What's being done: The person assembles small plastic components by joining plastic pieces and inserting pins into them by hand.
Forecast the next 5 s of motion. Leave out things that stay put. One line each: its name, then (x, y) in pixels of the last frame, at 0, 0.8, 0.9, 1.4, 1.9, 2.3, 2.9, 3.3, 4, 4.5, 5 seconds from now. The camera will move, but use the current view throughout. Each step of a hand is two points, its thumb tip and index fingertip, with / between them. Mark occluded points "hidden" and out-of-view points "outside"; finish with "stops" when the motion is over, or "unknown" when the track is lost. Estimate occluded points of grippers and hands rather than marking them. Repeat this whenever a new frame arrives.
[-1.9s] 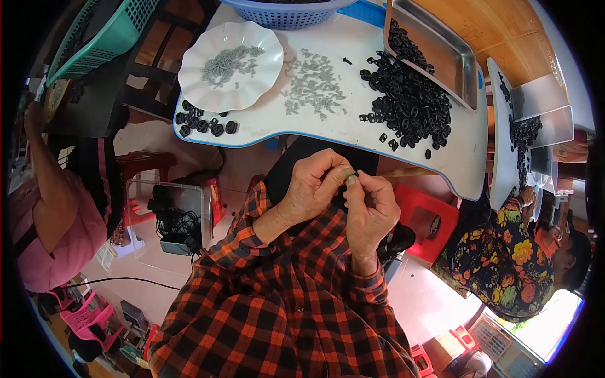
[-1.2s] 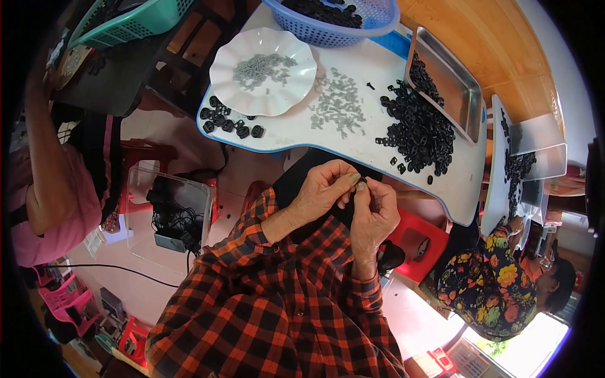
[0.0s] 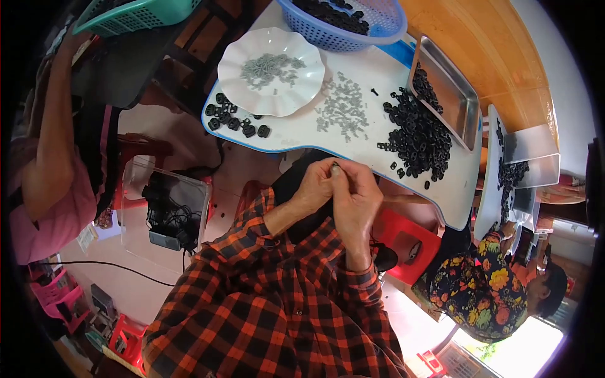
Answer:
small black plastic insert: (335, 165) (276, 136) stops
small black plastic insert: (393, 165) (393, 164) (393, 163) (384, 170) (375, 177) (361, 178) stops
left hand: (347, 169)/(350, 172) (348, 172)/(348, 177) (351, 172)/(350, 177) (352, 173)/(350, 180) (354, 177)/(355, 180) stops
right hand: (339, 169)/(341, 164) (392, 169)/(392, 163) (396, 170)/(396, 161) (395, 167)/(398, 163) (378, 177)/(379, 174) (365, 182)/(364, 178) (366, 186)/(365, 179) (366, 186)/(365, 182) (365, 186)/(365, 179) (364, 185)/(365, 180) (361, 187)/(364, 185)

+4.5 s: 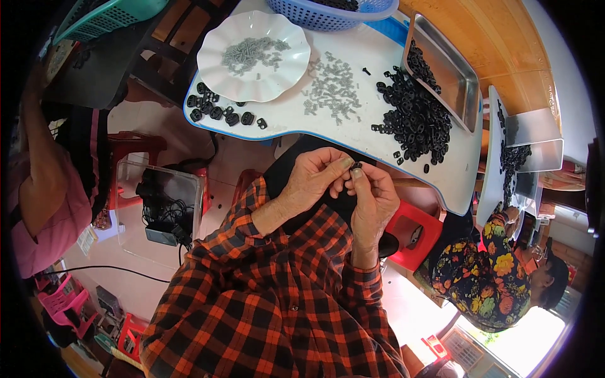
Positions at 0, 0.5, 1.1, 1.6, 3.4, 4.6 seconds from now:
small black plastic insert: (356, 165) (355, 169) (358, 172) (356, 170) (390, 184) (383, 176)
black oval plastic housing: hidden hidden hidden hidden (405, 139) (366, 163)
left hand: (344, 159)/(350, 167) (346, 165)/(349, 170) (348, 167)/(349, 170) (349, 166)/(348, 170) (401, 146)/(408, 132) (361, 168)/(372, 153)
right hand: (359, 171)/(360, 165) (356, 174)/(358, 171) (361, 178)/(363, 169) (357, 177)/(360, 171) (391, 188)/(394, 184) (382, 181)/(385, 178)

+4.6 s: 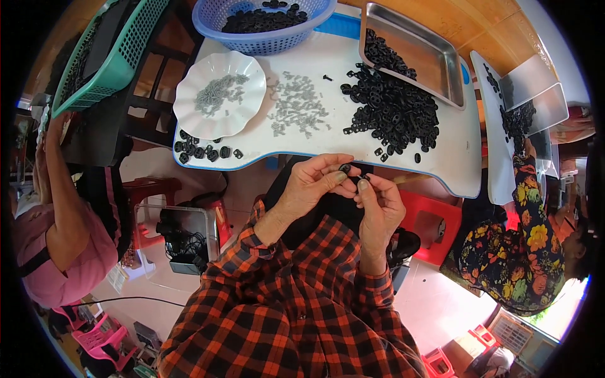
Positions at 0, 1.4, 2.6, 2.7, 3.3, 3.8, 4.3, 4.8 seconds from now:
small black plastic insert: (365, 177) (359, 179) (354, 183) (354, 184) (353, 190) (353, 199) (352, 192) (351, 193)
black oval plastic housing: (345, 168) (349, 177) (350, 181) (350, 182) (350, 188) (351, 198) (350, 191) (350, 191)
left hand: (341, 174)/(350, 156) (346, 184)/(353, 167) (347, 189)/(352, 175) (347, 190)/(352, 177) (348, 194)/(353, 183) (349, 203)/(355, 195) (348, 202)/(354, 185) (347, 201)/(353, 183)
right hand: (365, 182)/(369, 178) (361, 184)/(361, 178) (360, 185)/(356, 184) (359, 186)/(356, 185) (356, 191)/(357, 190) (355, 200)/(359, 201) (356, 192)/(356, 193) (361, 193)/(357, 193)

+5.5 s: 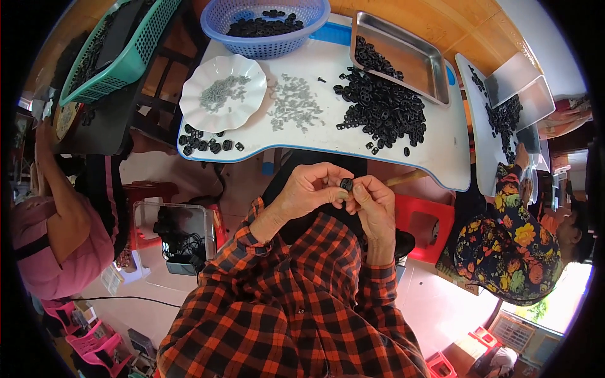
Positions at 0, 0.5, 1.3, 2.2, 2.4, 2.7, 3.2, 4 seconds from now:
small black plastic insert: (340, 127) (340, 127) (340, 127) (342, 134) (343, 140) (344, 168) (332, 169) (327, 174)
left hand: (344, 192)/(349, 177) (342, 193)/(347, 181) (279, 36)/(276, 25) (340, 135)/(335, 127) (339, 142)/(337, 137) (337, 167)/(336, 165) (328, 171)/(326, 164) (290, 146)/(295, 135)
right hand: (356, 185)/(350, 187) (350, 190)/(348, 193) (331, 194)/(329, 195) (330, 188)/(329, 191) (335, 184)/(334, 184) (349, 175)/(350, 166) (338, 178)/(337, 168) (330, 179)/(329, 173)

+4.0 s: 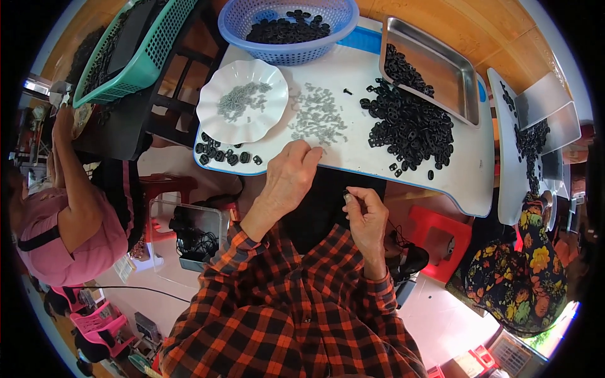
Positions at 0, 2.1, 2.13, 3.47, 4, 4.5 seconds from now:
small black plastic insert: (347, 193) (370, 191) (370, 192) (360, 192) stops
small grey metal pin: (321, 151) (357, 189) stops
left hand: (312, 161)/(318, 151) (352, 191)/(358, 192) stops
right hand: (350, 198)/(350, 191) (373, 196)/(372, 189) (373, 196)/(372, 188) (364, 198)/(365, 189) stops

